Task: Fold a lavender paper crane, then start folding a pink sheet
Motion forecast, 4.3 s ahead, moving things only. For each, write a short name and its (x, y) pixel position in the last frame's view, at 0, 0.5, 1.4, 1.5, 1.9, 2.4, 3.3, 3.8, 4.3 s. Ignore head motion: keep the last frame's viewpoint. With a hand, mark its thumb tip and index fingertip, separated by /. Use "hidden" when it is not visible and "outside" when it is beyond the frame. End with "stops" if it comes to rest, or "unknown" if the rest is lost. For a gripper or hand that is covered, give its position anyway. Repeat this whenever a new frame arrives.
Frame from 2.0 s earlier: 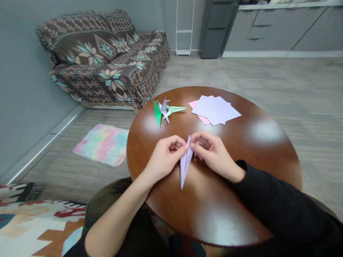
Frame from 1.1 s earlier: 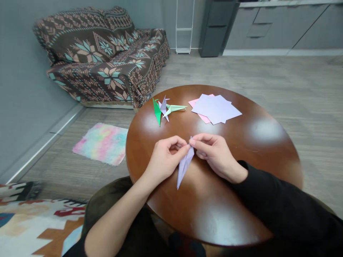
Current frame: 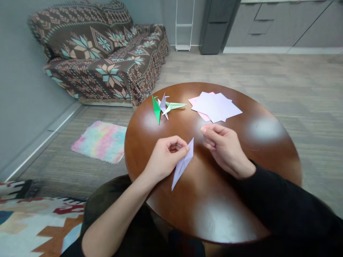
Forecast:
partly folded lavender paper crane: (183, 163) (185, 152) (186, 134) (186, 134) (186, 136) (187, 136) (187, 139) (186, 139) (180, 136)
left hand: (192, 148)/(189, 152) (190, 141)/(192, 145) (188, 141)/(186, 137) (188, 142)/(187, 140) (190, 144)/(188, 144) (191, 145)/(189, 140) (193, 146)/(190, 148) (194, 146)/(188, 148) (187, 141)/(190, 134)
right hand: (199, 130)/(203, 133) (193, 136)/(196, 140) (199, 138)/(198, 140) (197, 141)/(195, 142) (193, 146)/(195, 139) (192, 150)/(198, 148) (192, 152)/(204, 153) (191, 150)/(207, 150) (194, 143)/(198, 139)

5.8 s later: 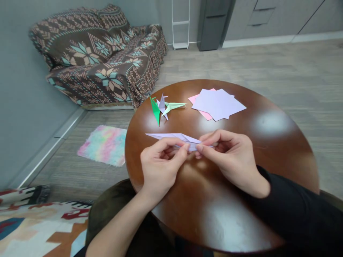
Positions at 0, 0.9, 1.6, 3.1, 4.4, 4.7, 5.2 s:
left hand: (189, 145)/(186, 147) (183, 141)/(188, 137) (186, 146)/(194, 141) (189, 144)/(191, 141) (185, 141)/(185, 138) (188, 143)/(186, 135) (187, 140)/(142, 115)
right hand: (193, 149)/(204, 151) (196, 143)/(205, 142) (196, 140)/(199, 138) (195, 140)/(196, 142) (210, 129)/(199, 141) (195, 141)/(195, 142) (195, 139)/(200, 131)

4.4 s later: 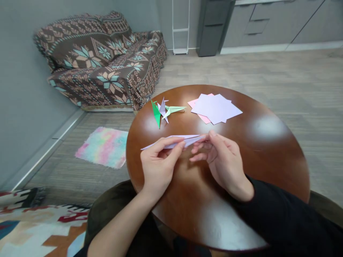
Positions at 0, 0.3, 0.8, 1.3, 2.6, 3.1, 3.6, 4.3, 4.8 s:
partly folded lavender paper crane: (176, 141) (179, 142) (177, 141) (182, 138) (186, 137) (185, 139) (185, 140) (181, 139) (178, 138)
left hand: (184, 143)/(185, 140) (188, 145)/(185, 137) (186, 142)/(144, 118) (188, 144)/(183, 155) (183, 141)/(180, 145) (190, 149)/(184, 151) (184, 144)/(179, 150) (186, 145)/(182, 148) (182, 141)/(178, 148)
right hand: (208, 132)/(197, 143) (194, 143)/(194, 144) (193, 141)/(198, 134) (185, 150)/(188, 158) (186, 148)/(190, 156) (183, 149)/(189, 155) (184, 151)/(188, 157) (187, 154)/(189, 158) (188, 154)/(189, 158)

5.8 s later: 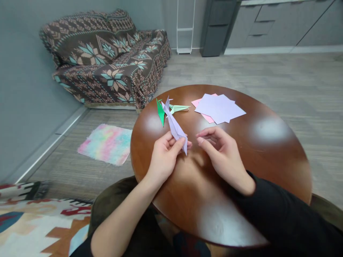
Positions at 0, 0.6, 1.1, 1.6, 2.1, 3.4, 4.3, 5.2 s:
partly folded lavender paper crane: (177, 132) (198, 137) (200, 135) (202, 135) (204, 137) (197, 145) (207, 145) (205, 149)
left hand: (189, 138)/(187, 136) (194, 141)/(185, 124) (195, 144)/(193, 146) (197, 145)/(191, 148) (198, 143)/(189, 147) (193, 144)/(184, 134) (194, 146)/(191, 143) (187, 146)/(190, 149)
right hand: (198, 138)/(200, 138) (198, 146)/(197, 144) (196, 145)/(199, 146) (197, 141)/(201, 143) (198, 140)/(212, 145) (193, 149)/(196, 144) (197, 147)/(199, 148) (199, 151)/(198, 154)

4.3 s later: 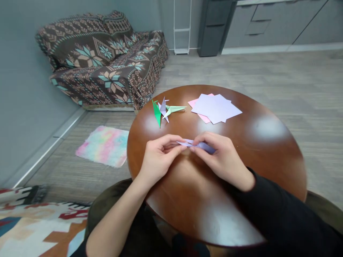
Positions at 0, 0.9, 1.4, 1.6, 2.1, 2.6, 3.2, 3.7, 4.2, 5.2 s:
partly folded lavender paper crane: (202, 146) (201, 150) (198, 147) (192, 152) (183, 160) (184, 161) (182, 165) (182, 163) (183, 162) (186, 158)
left hand: (189, 147)/(186, 144) (183, 147)/(185, 150) (193, 147)/(190, 149) (189, 144)/(186, 148) (191, 148)/(191, 155) (194, 148)/(191, 152) (196, 149)/(193, 153) (196, 147)/(192, 151) stops
right hand: (192, 148)/(194, 149) (195, 152)/(193, 155) (191, 145)/(194, 146) (189, 147)/(186, 147) (189, 146)/(193, 146) (196, 139)/(196, 139) (192, 144)/(193, 148) (190, 144)/(192, 149) (188, 143)/(192, 149) (196, 137)/(197, 143)

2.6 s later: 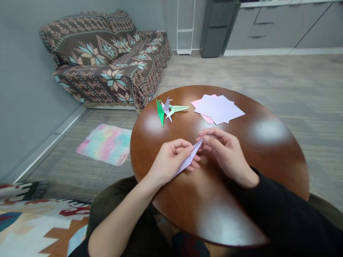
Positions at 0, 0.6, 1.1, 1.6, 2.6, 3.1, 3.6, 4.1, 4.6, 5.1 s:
partly folded lavender paper crane: (188, 159) (186, 163) (187, 161) (188, 160) (190, 157) (187, 161) (188, 165) stops
right hand: (201, 138)/(200, 138) (197, 143)/(198, 147) (195, 143)/(197, 148) (194, 142)/(197, 148) (201, 136)/(201, 142) (195, 143)/(196, 147) (195, 144)/(198, 149) (195, 145)/(197, 150) (192, 147)/(197, 148) (204, 135)/(207, 140)

